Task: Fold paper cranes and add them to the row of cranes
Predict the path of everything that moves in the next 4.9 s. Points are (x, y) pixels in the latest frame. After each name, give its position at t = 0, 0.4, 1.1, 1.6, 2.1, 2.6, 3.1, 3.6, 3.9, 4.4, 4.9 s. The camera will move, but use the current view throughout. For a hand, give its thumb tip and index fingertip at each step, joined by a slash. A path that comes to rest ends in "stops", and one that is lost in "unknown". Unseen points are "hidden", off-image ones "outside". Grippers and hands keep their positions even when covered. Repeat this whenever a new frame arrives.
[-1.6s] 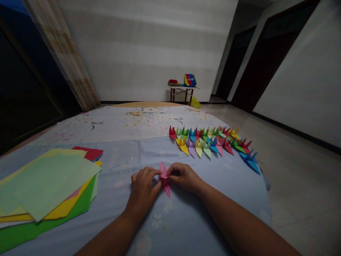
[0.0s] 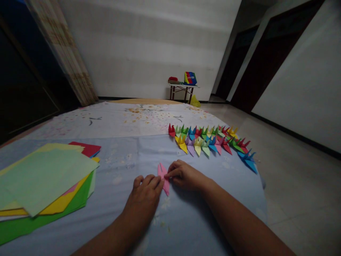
left hand: (159, 191)/(166, 184) (154, 191)/(165, 180) (154, 193)/(165, 179) (153, 196)/(163, 182) (157, 196)/(167, 188) (155, 182)/(157, 173) (161, 187)/(162, 174) (167, 172)/(167, 172) (170, 172)/(170, 173) (169, 171)/(168, 173) (168, 171)/(168, 173)
right hand: (173, 180)/(164, 180) (175, 181)/(165, 181) (173, 181)/(164, 180) (174, 185)/(167, 185) (171, 180)/(166, 178) (166, 181)/(168, 177) (165, 184)/(165, 174) (163, 183)/(167, 168) (171, 163)/(168, 164) (163, 163)/(163, 165) (166, 159)/(163, 163)

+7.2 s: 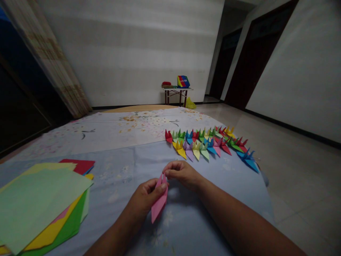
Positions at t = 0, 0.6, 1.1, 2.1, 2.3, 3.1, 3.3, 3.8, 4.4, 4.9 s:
left hand: (168, 183)/(168, 190) (165, 178)/(165, 184) (165, 179)/(165, 186) (166, 181)/(166, 187) (165, 180)/(167, 184) (165, 181)/(167, 188) (166, 181)/(166, 188) (163, 178)/(165, 182) (163, 179)/(164, 178) (162, 179)/(163, 176)

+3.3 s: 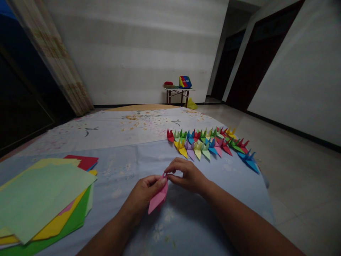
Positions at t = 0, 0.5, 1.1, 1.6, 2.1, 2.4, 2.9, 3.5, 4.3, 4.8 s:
left hand: (168, 179)/(168, 185) (166, 175)/(167, 179) (166, 176)/(167, 176) (165, 176)/(165, 174) (164, 176)/(165, 173) (163, 176)/(164, 173) (164, 176)/(164, 172) (166, 177)/(166, 173) (163, 175)/(164, 173) (162, 174)/(163, 173)

